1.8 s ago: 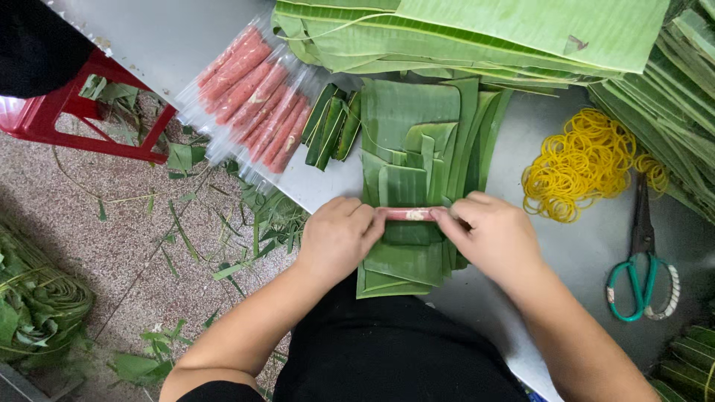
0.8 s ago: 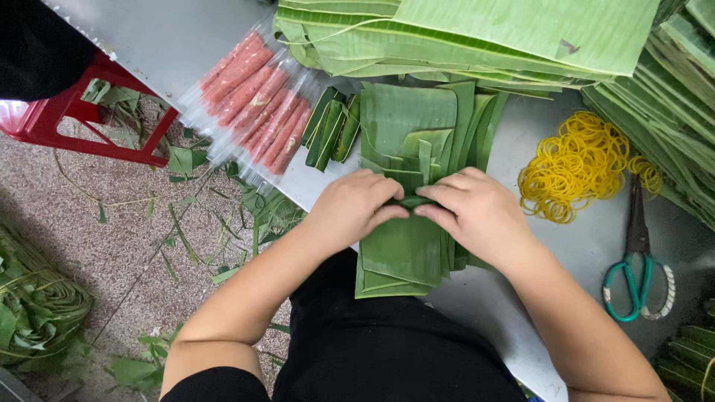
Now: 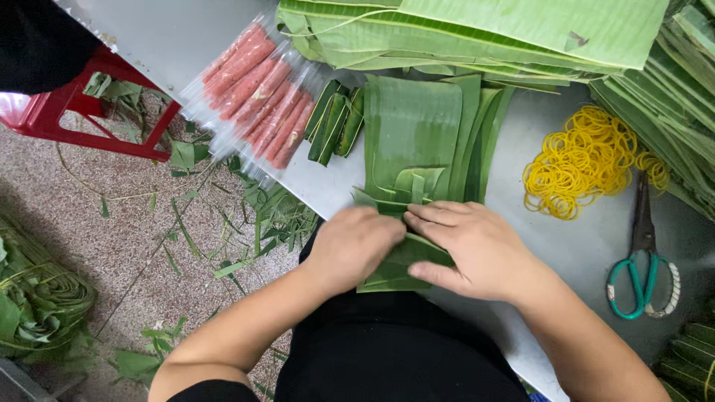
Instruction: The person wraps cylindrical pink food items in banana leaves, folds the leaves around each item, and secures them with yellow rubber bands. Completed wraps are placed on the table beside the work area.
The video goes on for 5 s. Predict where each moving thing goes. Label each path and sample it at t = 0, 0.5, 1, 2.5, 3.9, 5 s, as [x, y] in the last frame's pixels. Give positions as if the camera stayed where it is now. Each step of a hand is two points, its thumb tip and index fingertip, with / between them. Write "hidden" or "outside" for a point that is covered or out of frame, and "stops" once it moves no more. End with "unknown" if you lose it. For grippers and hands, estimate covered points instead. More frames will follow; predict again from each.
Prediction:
banana leaf wrap: [404, 214] [410, 200] [409, 193] [409, 145] [425, 209] [435, 250]
left hand: [398, 244]/[396, 231] [400, 220]/[398, 204] [400, 208]/[400, 193] [411, 166]/[408, 114] [416, 273]/[418, 161] [420, 247]/[449, 245]
right hand: [414, 256]/[414, 218] [412, 238]/[411, 208] [416, 217]/[413, 194] [438, 163]/[440, 114] [425, 259]/[426, 201] [410, 256]/[416, 224]

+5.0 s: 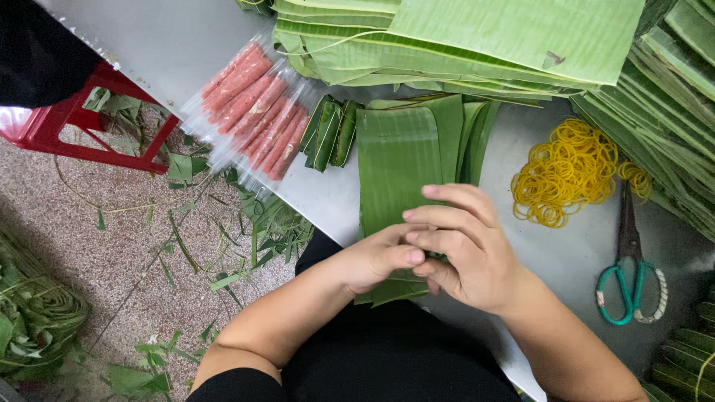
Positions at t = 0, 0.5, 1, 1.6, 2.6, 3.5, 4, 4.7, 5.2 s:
banana leaf wrap: [430, 257] [432, 242] [440, 244] [426, 231] [417, 207] [440, 157] [443, 264] [307, 125] [310, 136]
yellow rubber band: hidden hidden hidden hidden [404, 223] [448, 154] [422, 259] hidden hidden
large banana leaf sheet: [518, 32] [518, 32] [518, 32] [518, 32] [518, 32] [518, 32] [518, 32] [502, 85] [466, 120]
left hand: [416, 254]/[444, 253] [418, 281]/[439, 207] [444, 275]/[433, 197] [425, 278]/[414, 181] [399, 235]/[426, 171] [456, 211]/[432, 108] [412, 313]/[470, 206] [307, 162]/[324, 128] [391, 141]/[407, 132]
right hand: [405, 263]/[410, 231] [440, 221]/[430, 213] [449, 204]/[428, 204] [562, 164]/[570, 162] [415, 252]/[423, 249] [444, 213]/[429, 168] [479, 231]/[450, 223] [585, 111]/[558, 138] [532, 152]/[518, 146]

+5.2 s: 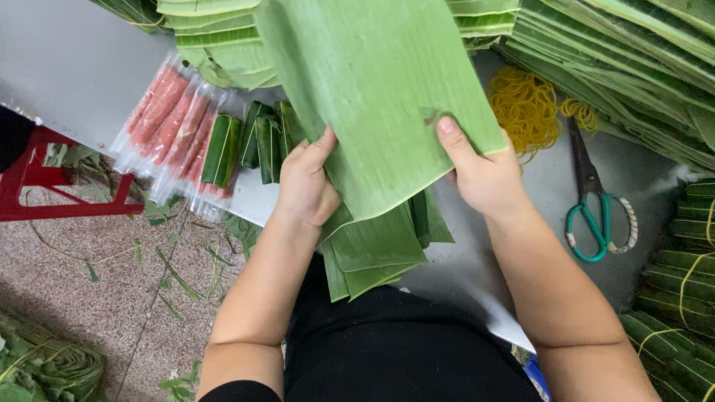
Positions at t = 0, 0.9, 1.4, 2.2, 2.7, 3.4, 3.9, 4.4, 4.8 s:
banana leaf wrap: hidden hidden hidden hidden hidden [407, 130] [407, 130] [399, 187] [403, 177]
banana leaf wrap: [287, 127] [287, 127] [287, 127] [287, 127] [301, 127] stops
large banana leaf sheet: [380, 95] [326, 110] [291, 122] [52, 364] [208, 310] [448, 225] [417, 201] [413, 138] [404, 150]
stack of cut banana leaves: [378, 240] [378, 240] [378, 240] [378, 240] [377, 176] [413, 214] stops
left hand: [324, 132]/[340, 120] [322, 143]/[324, 123] [337, 138]/[349, 99] [48, 222]/[70, 215] [345, 201]/[329, 166] [395, 192]/[418, 190] [430, 189]/[434, 179] [252, 112]/[244, 101] [212, 121]/[189, 110]
right hand: [458, 111]/[447, 107] [415, 166]/[404, 157] [398, 198]/[401, 179] [341, 254]/[327, 234] [423, 186]/[427, 146] [453, 222]/[439, 189] [432, 163]/[457, 165] [421, 215]/[407, 194] [394, 234]/[382, 202]

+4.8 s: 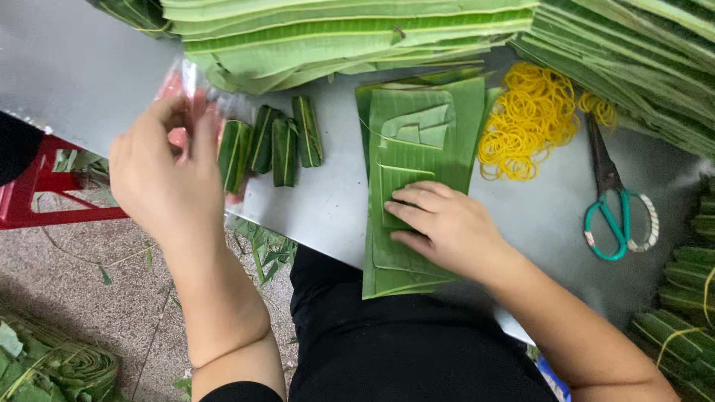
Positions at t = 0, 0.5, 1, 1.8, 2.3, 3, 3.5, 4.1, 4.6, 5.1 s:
pink sausage in plastic: [179, 136] [405, 198] [409, 201] hidden hidden hidden hidden hidden hidden hidden
banana leaf wrap: [411, 179] [414, 179] [414, 179] [416, 187] [415, 179] [412, 177] [413, 174] [408, 140] [408, 131] [403, 159]
left hand: [218, 125]/[195, 114] [379, 189]/[397, 192] [395, 203]/[382, 206] [404, 200]/[401, 181] [398, 266]/[405, 248] [407, 185]/[399, 159] [407, 186]/[405, 170] [406, 155]/[403, 127] [415, 151]/[407, 107] [417, 174]/[405, 109]
right hand: [402, 236]/[390, 204] [450, 212]/[439, 218] [427, 210]/[435, 201] [424, 202]/[426, 180] [426, 191]/[421, 170] [435, 202]/[441, 165] [425, 194]/[422, 171] [427, 161]/[418, 134] [439, 152]/[440, 104] [420, 210]/[415, 169]

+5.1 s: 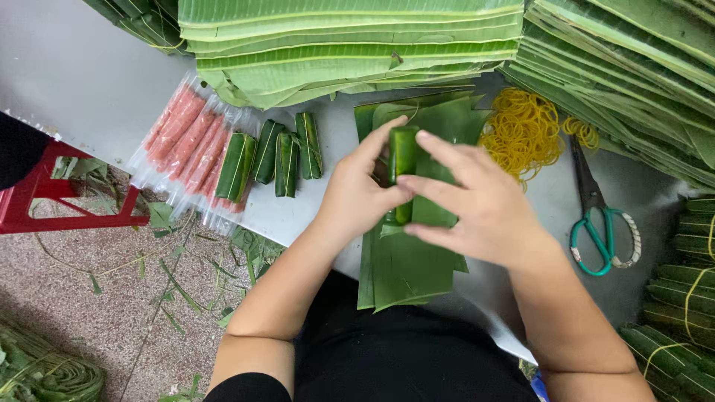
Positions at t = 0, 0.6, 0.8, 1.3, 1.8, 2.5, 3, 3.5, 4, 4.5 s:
banana leaf wrap: [402, 173] [414, 200] [407, 195] [416, 229] [403, 231] [417, 246] [411, 217] [384, 213] [386, 199] [372, 211]
yellow rubber band: hidden hidden hidden hidden hidden hidden hidden [421, 204] [383, 199] [405, 202]
left hand: [414, 188]/[405, 127] [409, 251]/[402, 163] [415, 232]/[405, 175] [395, 231]/[418, 205] [397, 245]/[410, 203] [413, 283]/[408, 195] [418, 262]/[399, 171] [385, 271]/[409, 170] [391, 245]/[388, 162] [401, 231]/[332, 179]
right hand: [416, 222]/[413, 182] [418, 242]/[408, 189] [410, 232]/[406, 181] [406, 234]/[398, 217] [401, 248]/[401, 202] [417, 196]/[407, 199] [492, 154]/[496, 146] [436, 201]/[433, 202] [401, 247]/[415, 247] [452, 196]/[414, 163]

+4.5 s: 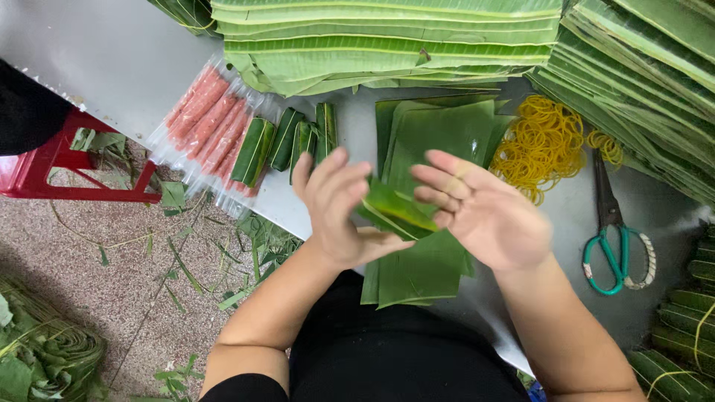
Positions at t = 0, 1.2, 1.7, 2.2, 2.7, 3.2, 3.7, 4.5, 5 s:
banana leaf wrap: [399, 211] [302, 184] [298, 173] [293, 161] [286, 144] stops
large banana leaf sheet: hidden hidden hidden [347, 99] [156, 219] [389, 130] [465, 153] [558, 166] [459, 239]
large banana leaf sheet: hidden hidden hidden [508, 67] [637, 22] [465, 23] stops
left hand: [422, 233]/[361, 175] [309, 228]/[297, 144] [287, 165]/[321, 126] [250, 106]/[282, 84] [246, 197]/[219, 172] [305, 213]/[306, 179] [280, 185]/[302, 188] [296, 169]/[318, 166] [423, 253]/[443, 240]
right hand: [479, 202]/[441, 165] [433, 57]/[432, 55] unknown

